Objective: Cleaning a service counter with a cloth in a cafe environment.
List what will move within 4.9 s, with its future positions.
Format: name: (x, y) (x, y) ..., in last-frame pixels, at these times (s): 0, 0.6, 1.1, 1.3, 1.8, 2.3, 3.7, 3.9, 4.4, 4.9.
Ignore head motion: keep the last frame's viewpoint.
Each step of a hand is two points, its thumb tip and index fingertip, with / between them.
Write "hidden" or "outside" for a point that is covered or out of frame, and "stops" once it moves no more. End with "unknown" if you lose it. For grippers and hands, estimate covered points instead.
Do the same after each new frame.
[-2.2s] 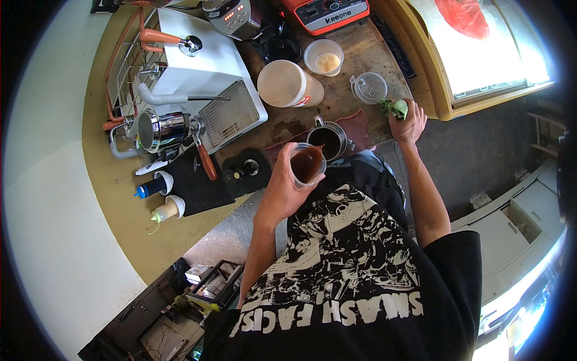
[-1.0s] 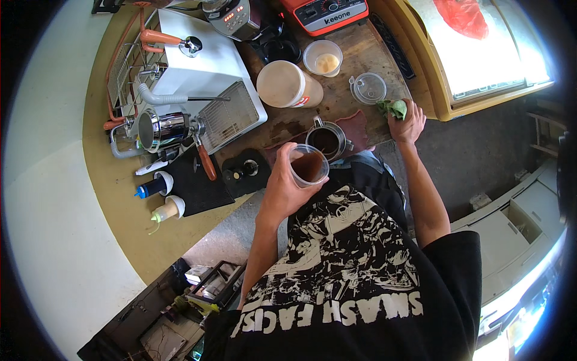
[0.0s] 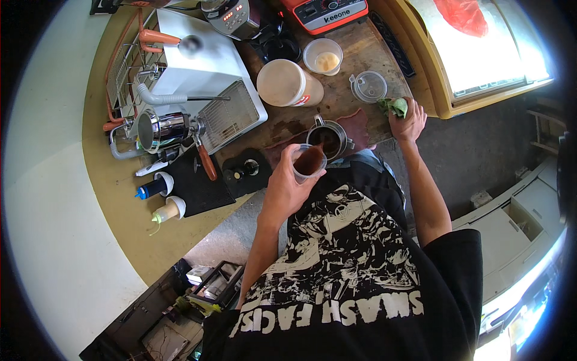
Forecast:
clear plastic cup: (308, 162) (310, 162) (310, 160) (309, 158) (310, 159) (310, 159) (307, 160) (305, 160) (287, 172) (278, 171)
green cloth: (395, 106) (395, 107) (395, 108) (395, 107) (395, 107) (395, 107) (396, 107) (396, 107) (397, 107) (409, 110)
left hand: (322, 172)/(299, 144) (322, 171)/(301, 146) (325, 171)/(297, 142) (325, 170)/(298, 142) (325, 167)/(301, 145) (324, 167)/(300, 145) (327, 173)/(296, 139) (323, 175)/(295, 140) (306, 183)/(277, 155) (299, 184)/(261, 157)
right hand: (392, 110)/(402, 99) (391, 109)/(403, 98) (392, 109)/(403, 98) (392, 109)/(403, 99) (391, 109)/(403, 99) (391, 109)/(403, 98) (392, 109)/(402, 98) (392, 109)/(402, 99) (393, 107)/(403, 97) (408, 98)/(416, 97)

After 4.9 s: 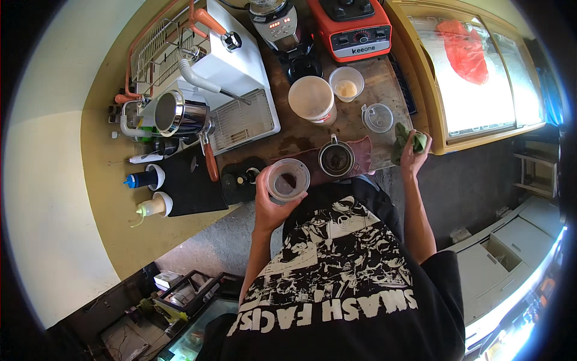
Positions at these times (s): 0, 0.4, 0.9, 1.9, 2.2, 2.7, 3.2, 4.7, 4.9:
clear plastic cup: (288, 180) (300, 201) (289, 181) (280, 179) stops
green cloth: (408, 143) (317, 196) (391, 141) (394, 208) (380, 215) (382, 209) (394, 170) (379, 137) (379, 137)
left hand: (303, 196)/(272, 164) (313, 213)/(294, 169) (306, 193)/(279, 163) (309, 194)/(276, 161) (317, 212)/(310, 196) (336, 226)/(336, 222) (338, 213)/(342, 207) (339, 185)/(328, 160) (349, 180)/(337, 141)
right hand: (409, 131)/(416, 132) (310, 184)/(312, 169) (409, 119)/(411, 115) (422, 194)/(410, 183) (406, 198)/(395, 192) (403, 190)/(398, 185) (408, 150)/(408, 147) (362, 169)/(363, 153) (358, 173)/(361, 155)

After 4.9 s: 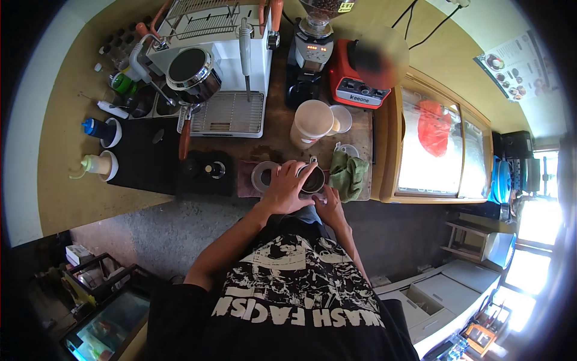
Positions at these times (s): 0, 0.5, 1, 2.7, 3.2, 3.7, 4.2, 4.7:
round metal strainer: (311, 178) (310, 176) (267, 176) stops
stainless steel mug: hidden hidden (308, 176) (316, 185) (306, 184) (298, 181) (295, 184) (290, 183)
left hand: (311, 200)/(315, 163) (309, 193)/(306, 155) (272, 192)/(258, 155) (240, 224)/(238, 224) (236, 225)/(235, 227) (233, 226)/(233, 229) stops
right hand: (314, 197)/(321, 183) (311, 196)/(322, 183) (315, 185)/(319, 190) (330, 189)/(334, 201) (322, 186)/(330, 198) (313, 184)/(326, 196) (308, 186)/(323, 196) (302, 184)/(318, 192)

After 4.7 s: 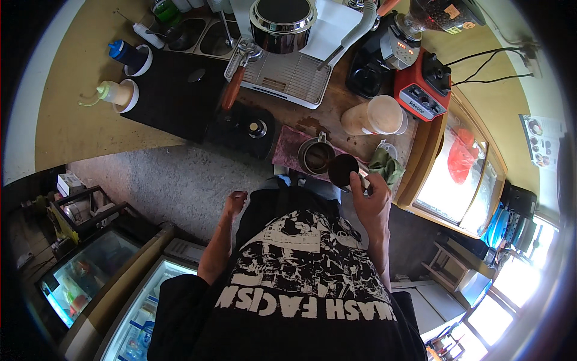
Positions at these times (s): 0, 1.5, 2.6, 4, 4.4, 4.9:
left hand: (246, 191)/(246, 195) (236, 209)/(218, 211) (238, 216)/(235, 219) (237, 243)/(235, 241) (227, 253)/(229, 249) (224, 252)/(228, 247)

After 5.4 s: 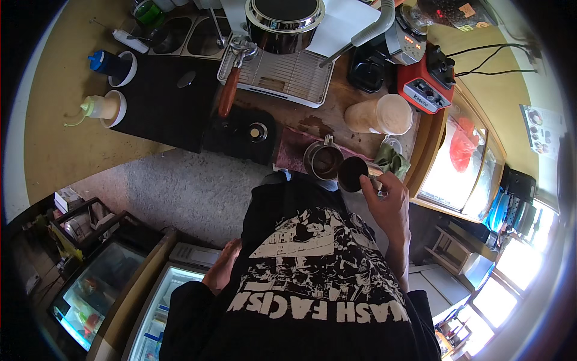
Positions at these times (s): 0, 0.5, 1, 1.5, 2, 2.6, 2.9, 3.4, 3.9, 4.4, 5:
stainless steel mug: (355, 174) (356, 173) (359, 173) (362, 172) (361, 172) (361, 170) (362, 170) (362, 170) (361, 170) (361, 166) (360, 161)
left hand: (237, 246)/(243, 239) (233, 266)/(237, 258) (233, 271)/(235, 264) (232, 272)/(233, 266) (235, 267)/(235, 263) (246, 241)/(244, 238) (248, 237)/(246, 234) (248, 234)/(245, 232) (248, 228)/(245, 227) (250, 231)/(247, 229) (249, 238)/(250, 235)
right hand: (364, 177)/(376, 185) (361, 175)/(375, 183) (365, 178)/(378, 189) (367, 178)/(379, 188) (363, 179)/(376, 188) (362, 178)/(376, 187) (361, 179)/(378, 190) (359, 179)/(375, 188) (356, 176)/(372, 186) (351, 176)/(367, 186) (341, 176)/(356, 182)

